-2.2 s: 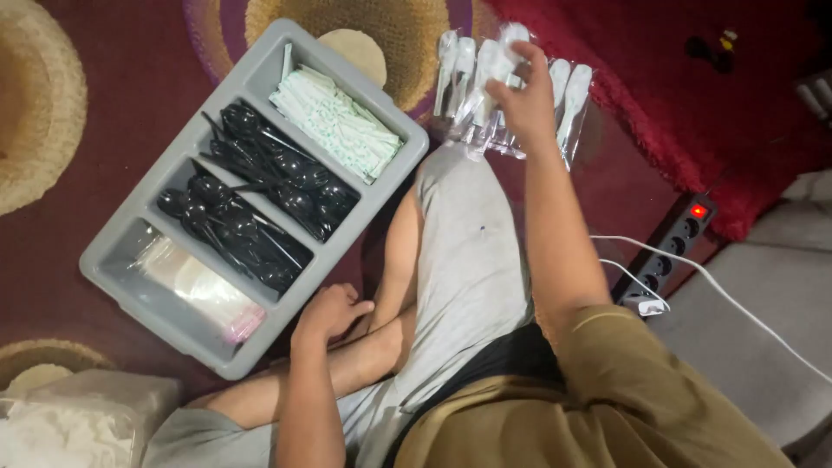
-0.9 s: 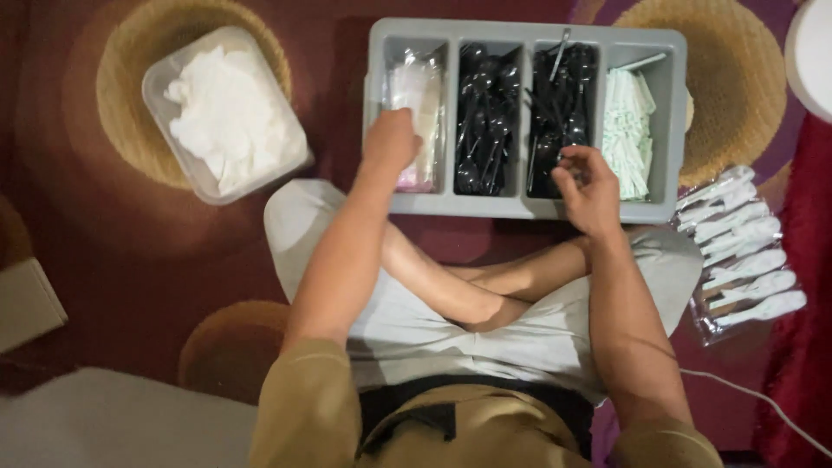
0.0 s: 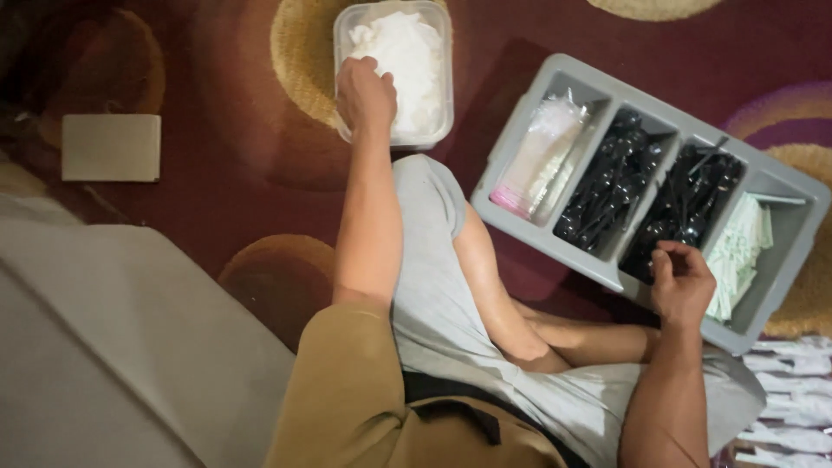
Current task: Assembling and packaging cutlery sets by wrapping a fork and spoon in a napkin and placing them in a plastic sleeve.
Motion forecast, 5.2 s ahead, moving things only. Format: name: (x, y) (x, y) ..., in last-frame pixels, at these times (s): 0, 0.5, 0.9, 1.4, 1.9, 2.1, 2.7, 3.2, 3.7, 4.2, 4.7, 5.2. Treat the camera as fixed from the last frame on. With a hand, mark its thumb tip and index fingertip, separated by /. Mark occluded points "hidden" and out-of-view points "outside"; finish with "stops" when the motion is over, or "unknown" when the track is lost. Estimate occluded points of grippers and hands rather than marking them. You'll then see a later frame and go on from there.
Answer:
white paper napkin: (403, 65) (393, 57) (389, 62) (382, 59) (512, 132) (606, 219) (609, 230) (629, 232) (637, 259) (610, 237) (636, 246) (686, 253)
left hand: (380, 76)/(370, 64) (371, 57)/(371, 54) (359, 69)/(360, 49) (353, 33)/(361, 33) (515, 111)/(515, 104) (617, 193)/(621, 187) (602, 214)/(604, 207) (596, 197)/(596, 196) (644, 261)/(652, 229) (626, 226)/(621, 223) (620, 257)/(617, 248) (600, 234)/(597, 229)
right hand: (662, 251)/(661, 246) (659, 252)/(657, 248) (653, 252)/(652, 248) (645, 251)/(645, 246) (632, 257)/(644, 241) (602, 273)/(650, 218) (623, 249)/(636, 238) (680, 250)/(689, 241) (659, 259)/(673, 235) (651, 272)/(642, 248) (657, 255)/(684, 229) (701, 262)/(764, 244)

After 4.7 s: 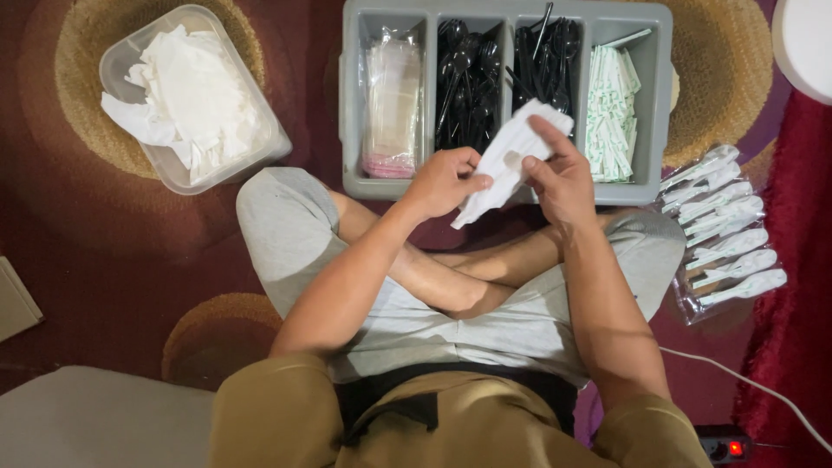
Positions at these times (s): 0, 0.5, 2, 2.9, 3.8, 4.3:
white paper napkin: (510, 159) (560, 140) (583, 121) (539, 136) (541, 145) (539, 148)
black plastic fork: hidden hidden (532, 145) (523, 200) (523, 181) (519, 171)
left hand: (491, 181)/(487, 173) (468, 166)/(465, 161) (485, 177)/(482, 173) (525, 196)/(510, 180) (500, 171)/(498, 175) (514, 193)/(503, 187)
right hand: (527, 160)/(540, 122) (570, 145)/(614, 102) (582, 138)/(632, 98) (522, 164)/(588, 108) (539, 145)/(600, 95) (538, 143)/(594, 99)

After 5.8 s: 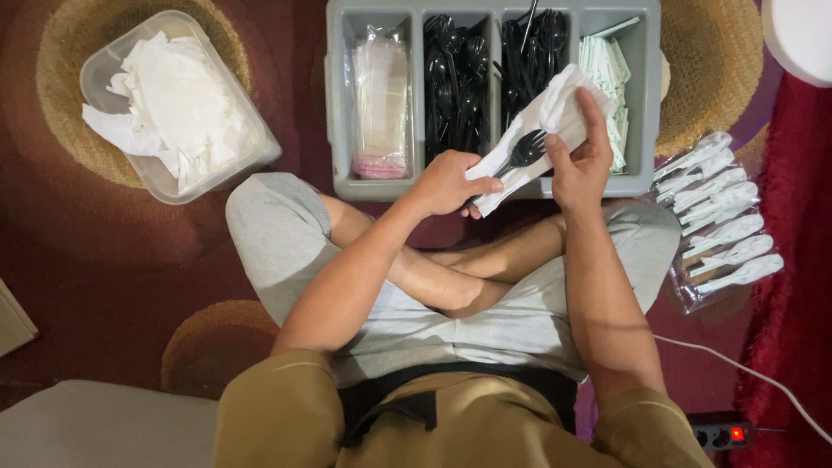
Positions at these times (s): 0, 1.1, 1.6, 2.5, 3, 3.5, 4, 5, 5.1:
white paper napkin: (536, 133) (513, 123) (518, 125) (488, 151) (479, 154) (474, 157) (471, 157) (500, 135) (501, 133)
black plastic fork: (507, 165) (495, 154) (499, 157) (480, 190) (480, 188) (479, 184) (478, 180) (495, 159) (496, 157)
left hand: (502, 186)/(492, 192) (503, 159)/(492, 162) (509, 170)/(492, 168) (475, 139)/(482, 138) (472, 137)/(477, 132) (466, 138)/(466, 97) (468, 129)/(470, 114) (488, 155)/(484, 136) (487, 153)/(486, 140)
right hand: (552, 132)/(582, 94) (542, 163)/(529, 114) (518, 166)/(507, 129) (477, 186)/(474, 169) (477, 182)/(484, 155) (479, 180)/(516, 109) (474, 181)/(508, 111) (494, 164)/(503, 125) (496, 162)/(507, 122)

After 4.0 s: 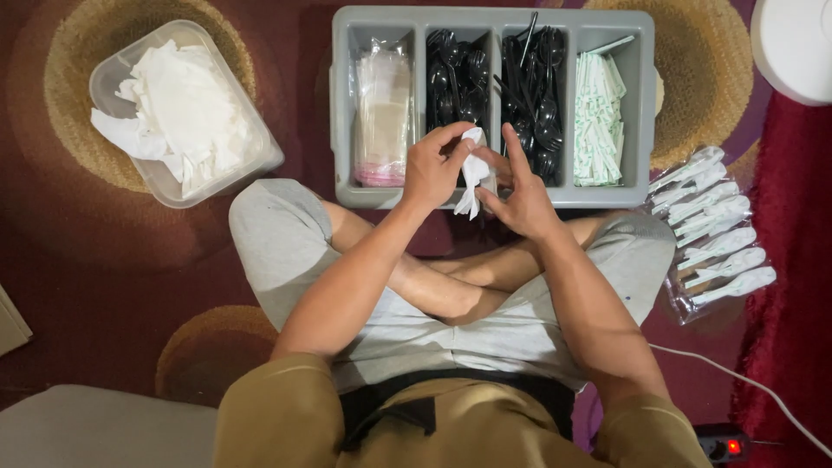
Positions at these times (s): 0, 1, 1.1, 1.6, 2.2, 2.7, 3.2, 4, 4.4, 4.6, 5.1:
white paper napkin: (473, 166) (501, 145) (503, 143) (505, 142) (520, 134) (524, 133) (521, 130) (532, 125) (635, 110) (766, 145) (778, 157)
black plastic fork: (480, 189) (496, 169) (497, 167) (500, 164) (510, 152) (514, 147) (511, 143) (523, 139) (622, 119) (751, 147) (766, 158)
left hand: (470, 139)/(473, 125) (489, 165)/(485, 146) (489, 163)/(487, 150) (488, 174)/(485, 166) (496, 183)/(493, 166) (500, 173)/(496, 175) (486, 159)/(485, 167) (493, 162)/(495, 159) (517, 167)/(515, 176) (584, 160)/(581, 164) (585, 132)/(582, 150)
right hand: (476, 189)/(510, 122) (495, 173)/(504, 135) (497, 171)/(508, 133) (509, 173)/(513, 132) (505, 162)/(530, 125) (510, 150)/(536, 120) (503, 155)/(539, 116) (506, 158)/(549, 112) (587, 140)/(660, 100) (719, 149)/(800, 140) (752, 154)/(801, 155)

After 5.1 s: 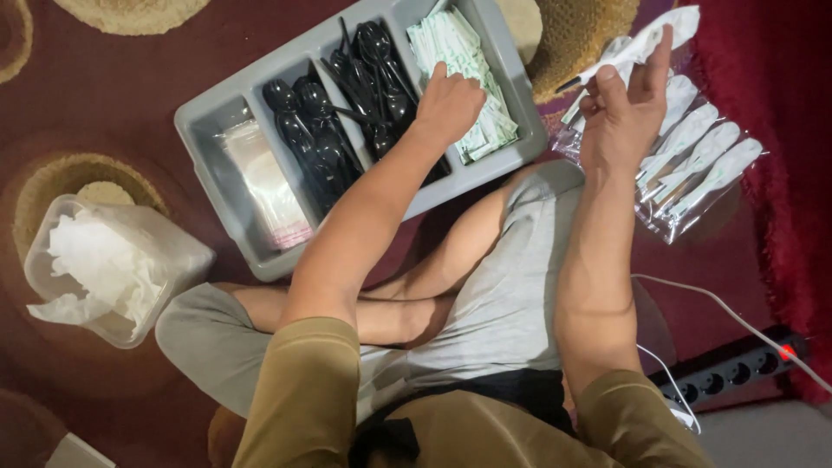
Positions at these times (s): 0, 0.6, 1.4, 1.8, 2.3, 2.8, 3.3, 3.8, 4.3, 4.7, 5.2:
white paper napkin: (637, 49) (620, 50) (402, 130) (351, 167) (345, 176) (351, 165) (384, 140) (381, 137) (389, 135) (379, 143) (365, 161)
black plastic fork: (625, 56) (607, 59) (400, 147) (355, 186) (350, 194) (353, 182) (387, 155) (384, 153) (392, 149) (382, 158) (369, 178)
green and white wrapped toothpick: hidden (477, 98) (323, 202) (357, 204) (348, 203) (356, 200) (385, 175) (382, 174) (391, 171) (382, 177) (373, 200)
clear plastic sleeve: hidden hidden hidden hidden hidden hidden (215, 208) (215, 208) (215, 208) (227, 199) (215, 243)
left hand: (458, 102)/(463, 121) (475, 103)/(474, 112) (332, 222)/(302, 189) (349, 212)/(345, 202) (349, 213)/(346, 205) (346, 239)/(329, 225) (326, 242)/(312, 223) (277, 221)/(267, 199) (270, 215)/(270, 207) (281, 200)/(287, 206) (285, 208)/(276, 194)
right hand: (601, 63)/(668, 31) (579, 69)/(648, 31) (401, 168)/(415, 105) (373, 208)/(360, 153) (358, 210)/(341, 163) (360, 193)/(350, 152) (390, 161)/(386, 125) (388, 161)/(382, 124) (396, 157)/(392, 119) (388, 162)/(383, 122) (376, 186)/(366, 138)

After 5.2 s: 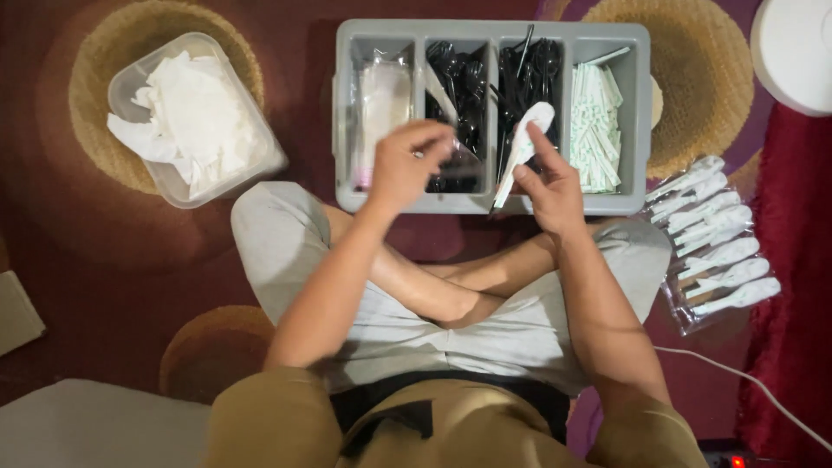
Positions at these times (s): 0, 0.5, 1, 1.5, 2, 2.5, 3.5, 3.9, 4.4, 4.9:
white paper napkin: (525, 143) (521, 145) (529, 142) (514, 153) (489, 176) (473, 184) (480, 178) stops
black plastic fork: (519, 159) (515, 160) (523, 158) (509, 167) (490, 192) (478, 201) (483, 196) stops
green and white wrapped toothpick: (510, 179) (507, 180) (512, 178) (500, 186) (489, 206) (478, 212) (481, 207) (487, 207) stops
clear plastic sleeve: (452, 137) (481, 134) (503, 125) (481, 147) (434, 132) (441, 125) (446, 127) stops
left hand: (448, 146)/(451, 131) (474, 171)/(468, 133) (479, 169)/(481, 136) (487, 178)/(486, 180) (439, 128)/(439, 128) (450, 136)/(449, 132) (466, 156)/(463, 149) (465, 166)/(464, 158) (461, 159)/(464, 157) (458, 167)/(464, 167)
right hand: (521, 168)/(538, 125) (513, 168)/(528, 128) (523, 166)/(539, 126) (511, 180)/(527, 139) (491, 199)/(489, 161) (477, 206)/(471, 170) (479, 203)/(475, 169) (488, 203)/(493, 161) (490, 199)/(503, 170) (489, 199)/(489, 173)

